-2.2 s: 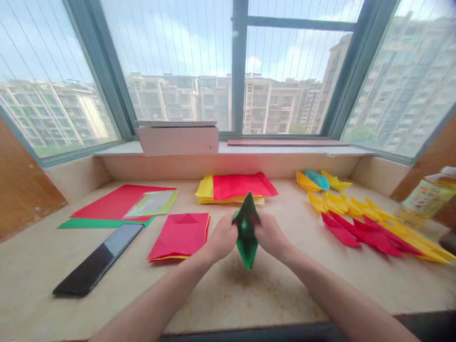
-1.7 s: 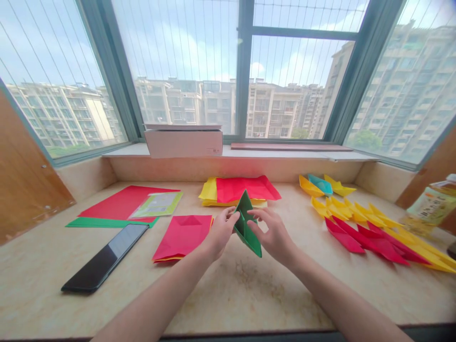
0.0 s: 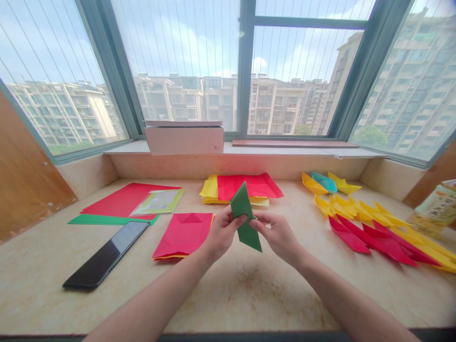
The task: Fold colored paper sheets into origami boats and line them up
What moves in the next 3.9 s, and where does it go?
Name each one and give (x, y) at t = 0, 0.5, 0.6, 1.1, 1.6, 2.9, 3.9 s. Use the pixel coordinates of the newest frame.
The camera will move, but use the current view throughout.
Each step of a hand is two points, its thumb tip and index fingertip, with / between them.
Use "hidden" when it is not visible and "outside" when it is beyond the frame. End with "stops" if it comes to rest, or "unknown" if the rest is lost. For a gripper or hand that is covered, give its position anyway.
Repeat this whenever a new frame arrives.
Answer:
green origami boat: (245, 218) (246, 214) (251, 221) (251, 225) (260, 221) (260, 234) (258, 235)
left hand: (248, 217)/(249, 212) (250, 220)/(250, 217) (248, 223)/(251, 220) (243, 224)/(253, 212) (242, 228)/(256, 215) (250, 235)/(254, 215) (250, 236)/(254, 239)
right hand: (251, 222)/(245, 216) (255, 221)/(251, 219) (256, 223)/(250, 216) (262, 219)/(253, 210) (262, 216)/(253, 212) (269, 232)/(260, 229) (271, 237)/(271, 240)

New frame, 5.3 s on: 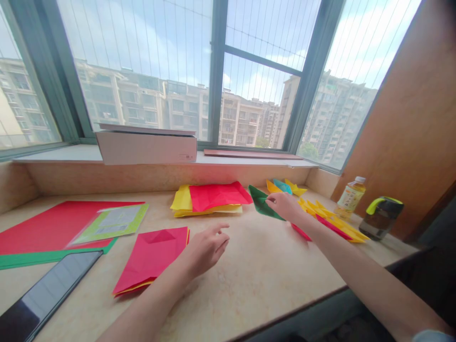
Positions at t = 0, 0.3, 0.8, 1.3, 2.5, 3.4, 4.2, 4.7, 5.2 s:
green origami boat: (264, 204) (263, 194) (259, 193) (262, 190) (266, 192) stops
creased red paper sheet: (219, 196) (219, 196) (219, 196) (219, 196) (219, 196) (219, 196) (222, 198) (255, 189) (269, 202)
left hand: (225, 243)/(228, 245) (226, 244)/(226, 250) (224, 243)/(226, 247) (222, 240)/(224, 245) (201, 226)/(201, 228) (189, 218)/(198, 207) (193, 222)/(202, 207) (217, 236)/(231, 214) (225, 263)/(251, 248)
right hand: (267, 203)/(267, 206) (265, 192)/(268, 192) (263, 197)/(264, 194) (264, 196)/(266, 191) (254, 213)/(253, 222) (253, 216)/(253, 225) (245, 224)/(243, 229) (250, 219)/(248, 205) (253, 230)/(244, 218)

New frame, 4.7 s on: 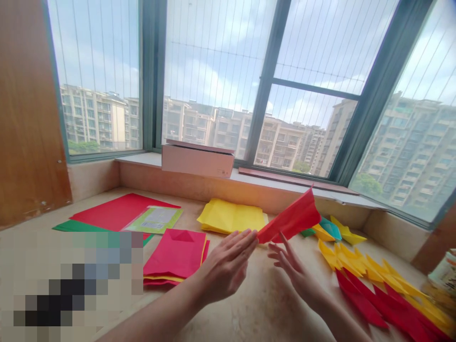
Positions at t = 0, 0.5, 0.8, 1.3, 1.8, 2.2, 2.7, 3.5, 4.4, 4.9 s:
creased red paper sheet: (293, 219) (309, 239) (281, 236) (271, 221) (269, 219) (264, 226) (268, 230) (264, 255) (240, 262) (260, 266)
left hand: (241, 263)/(260, 242) (246, 301)/(281, 295) (250, 308)/(279, 304) (246, 263)/(258, 240) (226, 225)/(213, 202) (235, 232)/(232, 228) (229, 225)/(230, 219) (261, 283)/(263, 236) unknown
right hand: (282, 254)/(280, 235) (284, 270)/(275, 251) (288, 288)/(264, 260) (288, 253)/(280, 240) (296, 254)/(289, 239) (293, 251)/(283, 240) (298, 254)/(286, 245) (280, 272)/(263, 268) (257, 293)/(246, 263) (249, 293)/(237, 266)

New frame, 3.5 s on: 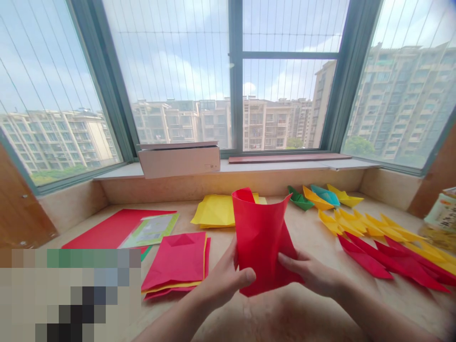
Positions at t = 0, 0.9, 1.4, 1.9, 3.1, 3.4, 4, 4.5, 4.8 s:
creased red paper sheet: (262, 242) (241, 253) (262, 253) (253, 255) (262, 252) (263, 254) (262, 249) (263, 261) (258, 247)
right hand: (279, 256)/(263, 256) (261, 281)/(246, 254) (253, 282)/(236, 260) (259, 275)/(250, 260) (276, 238)/(264, 234) (276, 244)/(264, 238) (278, 238)/(266, 231) (280, 248)/(275, 251) (286, 232)/(271, 222)

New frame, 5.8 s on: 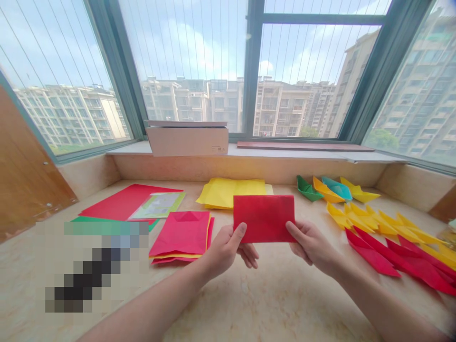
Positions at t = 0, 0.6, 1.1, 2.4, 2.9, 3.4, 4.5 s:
creased red paper sheet: (264, 219) (264, 219) (269, 220) (264, 259) (268, 253) (280, 271) (260, 260)
left hand: (248, 226)/(257, 257) (258, 249)/(266, 249) (241, 217)/(247, 212) (258, 231)/(267, 234) (253, 232)/(251, 208) (259, 244)/(252, 243) (248, 233)/(247, 225)
right hand: (285, 224)/(285, 241) (285, 225)/(291, 253) (285, 227)/(285, 245) (272, 241)/(272, 213) (279, 237)/(281, 220) (284, 244)/(272, 230) (274, 236)/(270, 233)

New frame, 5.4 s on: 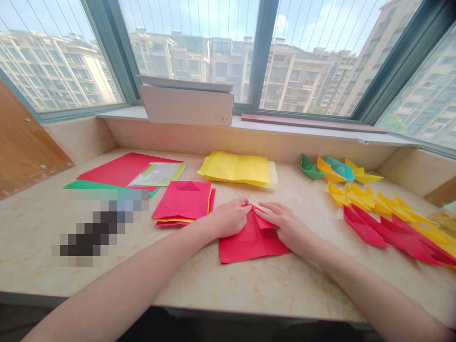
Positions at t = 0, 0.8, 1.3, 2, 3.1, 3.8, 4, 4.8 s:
creased red paper sheet: (254, 237) (260, 228) (265, 200) (259, 205) (263, 228) stops
left hand: (248, 216)/(254, 215) (251, 211)/(254, 194) (246, 202)/(255, 199) (243, 217)/(249, 221) (253, 227)/(259, 221) (255, 228)/(260, 215) (254, 228)/(262, 215) (254, 227)/(264, 216)
right hand: (280, 226)/(253, 210) (276, 205)/(267, 200) (284, 223)/(269, 218) (270, 210)/(270, 219) (275, 211)/(265, 207) (266, 234)/(256, 221) (266, 229)/(257, 226) (274, 227)/(280, 223)

